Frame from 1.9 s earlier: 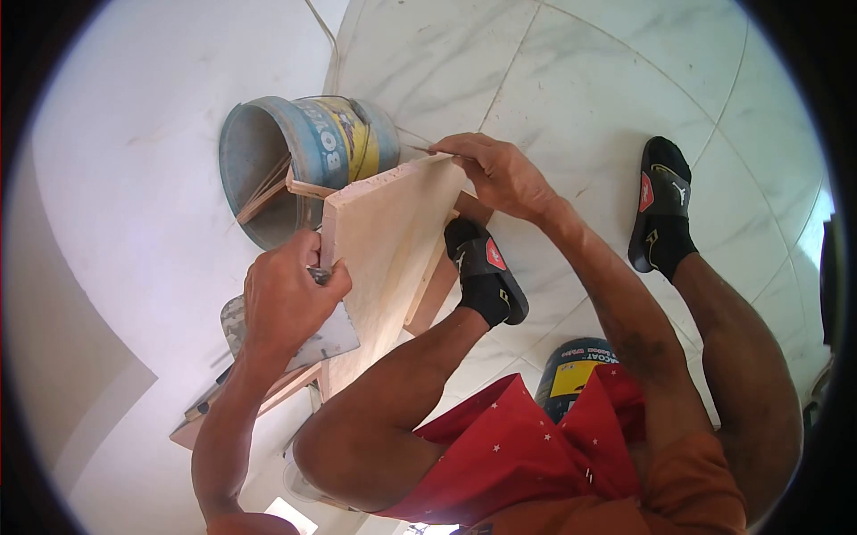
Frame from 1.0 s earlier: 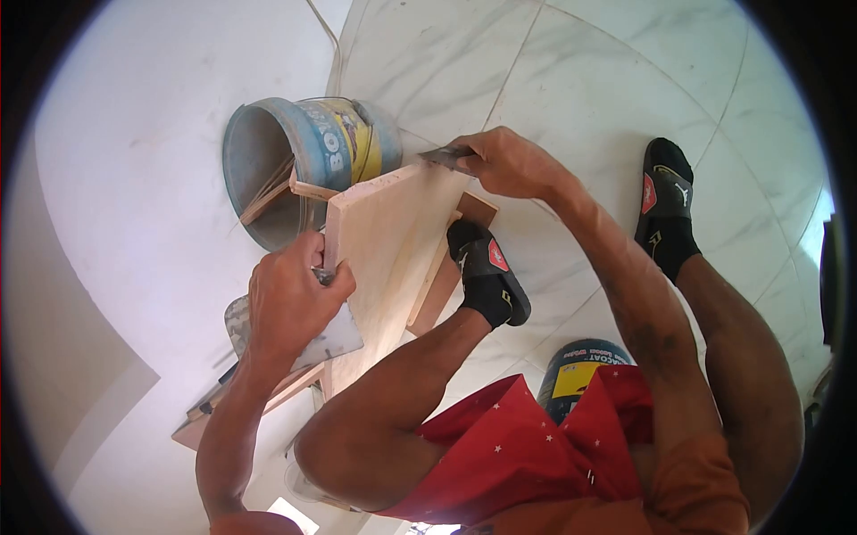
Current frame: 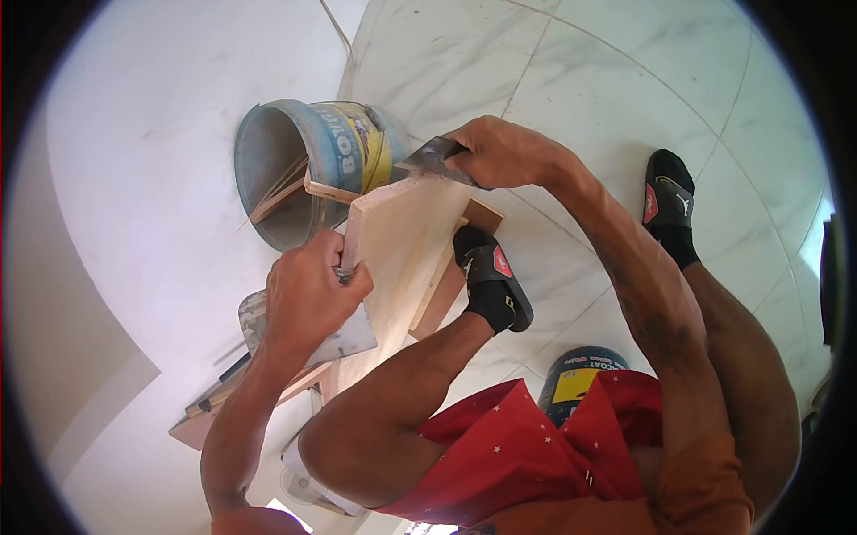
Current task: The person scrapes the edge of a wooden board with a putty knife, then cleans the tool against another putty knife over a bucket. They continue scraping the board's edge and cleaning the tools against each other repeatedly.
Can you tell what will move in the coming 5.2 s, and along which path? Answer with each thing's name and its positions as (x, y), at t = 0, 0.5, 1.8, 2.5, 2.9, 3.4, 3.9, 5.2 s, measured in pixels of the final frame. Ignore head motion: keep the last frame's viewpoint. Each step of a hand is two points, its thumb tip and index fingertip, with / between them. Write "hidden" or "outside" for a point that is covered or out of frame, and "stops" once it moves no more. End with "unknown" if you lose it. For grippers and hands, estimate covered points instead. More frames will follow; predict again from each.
dark metal putty knife: (439, 160) (392, 170) (458, 152) (447, 117) (459, 152) (452, 158) (495, 142) (481, 155)
white putty-stained putty knife: (315, 328) (314, 328) (318, 324) (318, 322) (318, 325) (318, 327) (266, 351) (323, 339)
left hand: (357, 267)/(333, 265) (359, 269)/(334, 264) (359, 267)/(335, 263) (359, 266)/(336, 262) (357, 266)/(334, 264) (357, 266)/(333, 262) (281, 277)/(262, 271) (347, 265)/(326, 258)
right hand: (462, 164)/(451, 167) (419, 175)/(416, 172) (454, 151)/(455, 146) (455, 117)/(455, 107) (474, 157)/(452, 147) (472, 164)/(458, 159) (490, 141)/(496, 134) (484, 160)/(471, 155)

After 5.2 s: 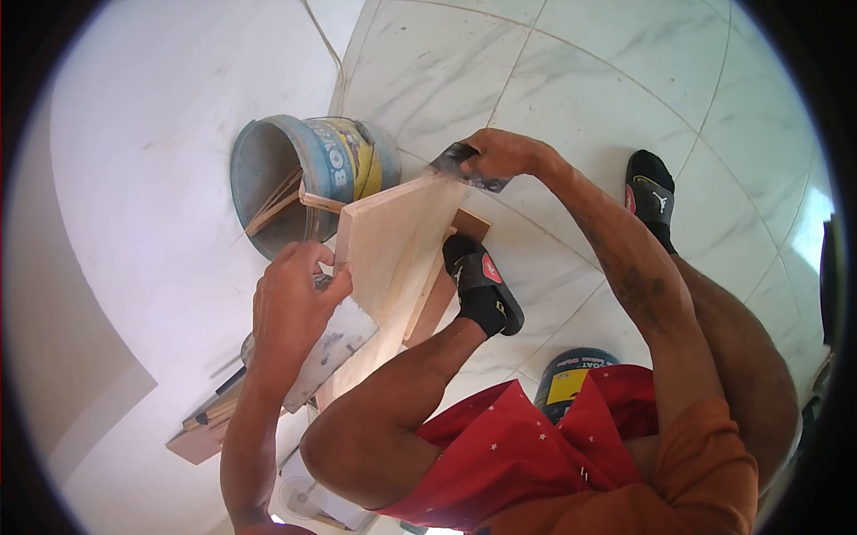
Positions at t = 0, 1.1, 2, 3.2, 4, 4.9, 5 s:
dark metal putty knife: (466, 166) (236, 165) (137, 317) (171, 286) (203, 216) (207, 289) (212, 289)
white putty-stained putty knife: (321, 341) (258, 294) (200, 267) (201, 271) (193, 275) (208, 274) (205, 281)
left hand: (343, 270)/(323, 264) (205, 288)/(213, 262) (182, 280)/(190, 255) (187, 281)/(193, 269) (180, 286)/(184, 274) (189, 284)/(202, 278) (185, 291)/(198, 284)
right hand: (470, 170)/(457, 166) (245, 179)/(240, 166) (152, 316)/(127, 322) (189, 281)/(162, 294) (208, 207)/(195, 216) (215, 285)/(197, 288) (219, 282)/(202, 284)

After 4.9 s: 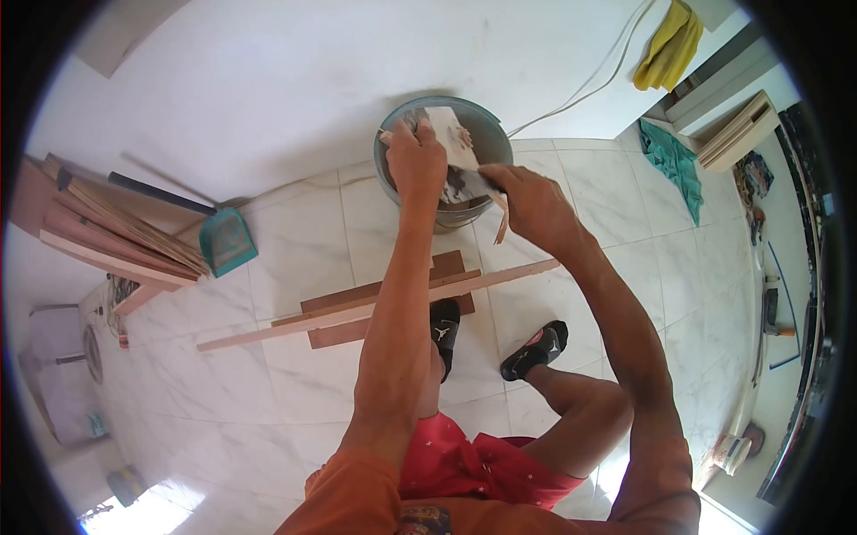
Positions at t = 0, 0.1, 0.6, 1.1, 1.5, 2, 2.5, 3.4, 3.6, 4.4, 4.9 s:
dark metal putty knife: (490, 182) (473, 178) (462, 150) (464, 132) (482, 143) (477, 144) (521, 161) (488, 165) (498, 143) (469, 163) (495, 148)
white putty-stained putty knife: (451, 154) (442, 149) (444, 159) (434, 157) (428, 150) (425, 162) (449, 144) (442, 157) (417, 144) (429, 140) (408, 173)
left hand: (422, 123)/(419, 133) (412, 118)/(411, 129) (413, 123)/(414, 135) (403, 125)/(400, 136) (436, 127)/(421, 122) (449, 128)/(439, 125) (421, 146)/(430, 140) (418, 173)/(427, 171) (398, 157)/(390, 150) (410, 149)/(403, 140) (381, 148)/(388, 151)
right hand: (509, 198)/(487, 169) (500, 195)/(477, 167) (493, 179)/(471, 145) (479, 151)/(467, 131) (487, 158)/(478, 149) (498, 158)/(492, 147) (540, 173)/(537, 162) (510, 182)/(492, 159) (512, 152)/(512, 137) (476, 173)/(481, 165) (508, 160)/(504, 135)

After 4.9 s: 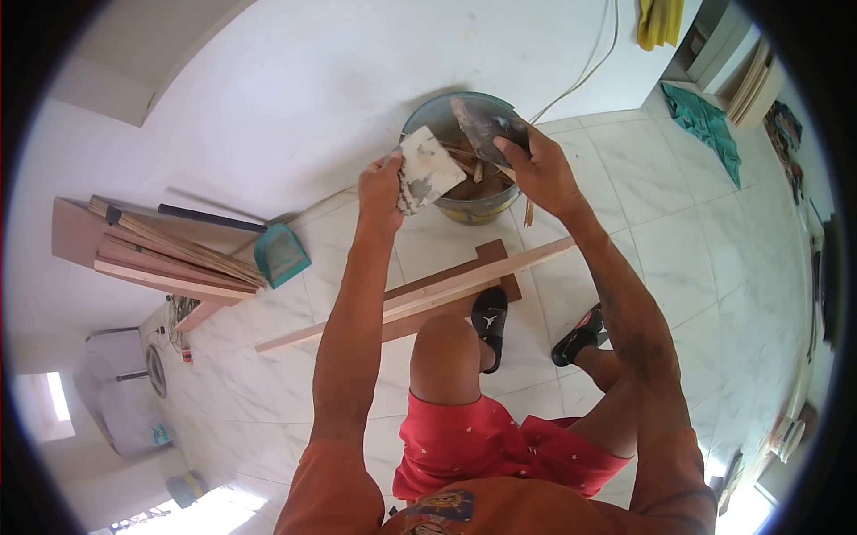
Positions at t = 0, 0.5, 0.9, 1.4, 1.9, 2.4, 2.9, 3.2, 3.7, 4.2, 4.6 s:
dark metal putty knife: (490, 134) (494, 143) (570, 115) (503, 156) (463, 158) (479, 143) (507, 143) (496, 149) (488, 150) (503, 139) (513, 149)
white putty-stained putty knife: (424, 170) (444, 143) (464, 143) (460, 153) (424, 153) (438, 147) (459, 143) (461, 149) (446, 151) (435, 146) (456, 157)
left hand: (395, 152)/(404, 153) (422, 133)/(428, 137) (445, 128)/(447, 132) (444, 136)/(442, 134) (406, 142)/(404, 142) (415, 136)/(411, 137) (435, 125)/(432, 126) (436, 133)/(437, 134) (426, 135)/(428, 138) (413, 130)/(418, 134) (447, 138)/(455, 136)
right hand: (504, 142)/(497, 120) (510, 152)/(490, 132) (581, 130)/(559, 121) (535, 190)/(487, 137) (500, 182)/(443, 141) (498, 175)/(471, 137) (526, 174)/(492, 132) (513, 168)/(478, 133) (517, 175)/(473, 137) (517, 163)/(496, 133) (505, 120)/(504, 135)

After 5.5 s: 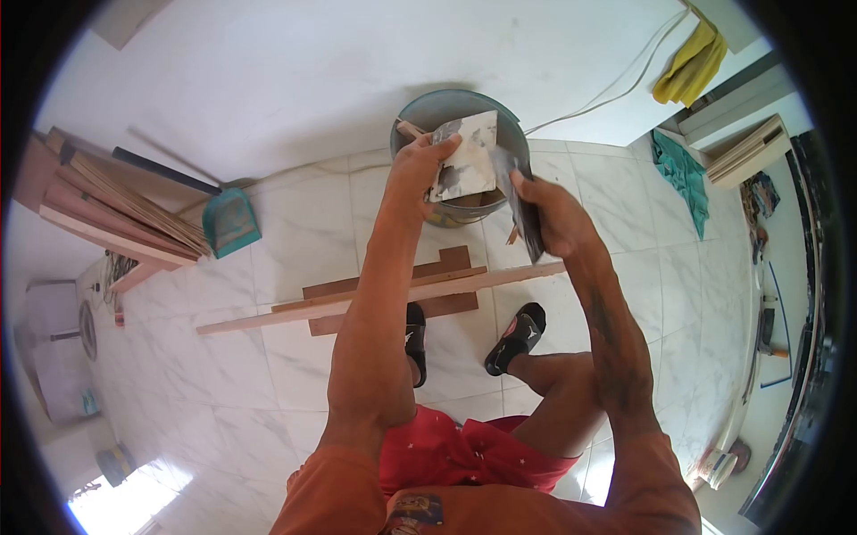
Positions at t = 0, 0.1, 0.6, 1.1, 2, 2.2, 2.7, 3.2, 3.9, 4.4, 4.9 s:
dark metal putty knife: (520, 203) (522, 201) (522, 205) (529, 157) (531, 162) (514, 158) (550, 146) (522, 187) (510, 176) (553, 165) (542, 188)
white putty-stained putty knife: (462, 156) (464, 157) (461, 154) (449, 142) (455, 148) (464, 150) (460, 149) (472, 151) (460, 144) (456, 147) (468, 158)
left hand: (457, 137)/(460, 136) (458, 134)/(460, 133) (455, 131)/(455, 129) (432, 123)/(438, 129) (440, 125)/(445, 134) (450, 128)/(454, 136) (445, 133)/(447, 136) (458, 128)/(465, 136) (447, 121)/(446, 118) (444, 123)/(437, 120) (463, 126)/(465, 131)
right hand: (517, 163)/(501, 176) (519, 161)/(505, 179) (514, 178)/(498, 188) (543, 177)/(539, 148) (537, 173)/(532, 158) (523, 198)/(508, 146) (561, 165)/(551, 142) (529, 217)/(507, 150) (533, 209)/(512, 153) (571, 168)/(552, 161) (558, 168)/(543, 171)

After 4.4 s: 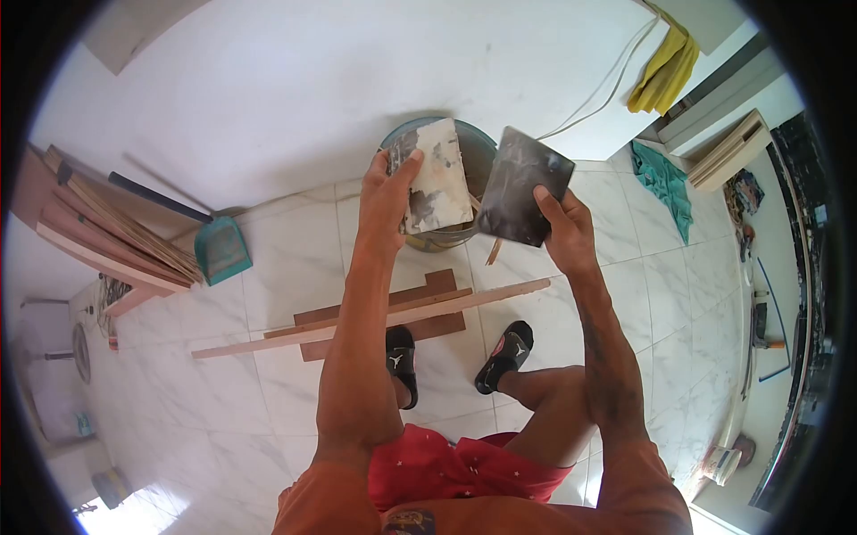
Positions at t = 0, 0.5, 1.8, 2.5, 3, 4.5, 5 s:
dark metal putty knife: (524, 186) (512, 209) (510, 185) (467, 204) (512, 175) (465, 230) (491, 197)
white putty-stained putty knife: (431, 175) (443, 185) (421, 178) (426, 200) (423, 196) (415, 187) (411, 191)
left hand: (419, 153)/(413, 150) (437, 155)/(440, 159) (402, 157)/(406, 164) (414, 167)/(399, 160) (411, 166)/(411, 175) (401, 161)/(394, 175) (397, 163)/(391, 182)
right hand: (541, 188)/(524, 182) (524, 189)/(513, 193) (535, 217)/(518, 179) (499, 227)/(472, 201) (523, 168)/(511, 167) (503, 249)/(482, 226) (502, 202)/(501, 196)

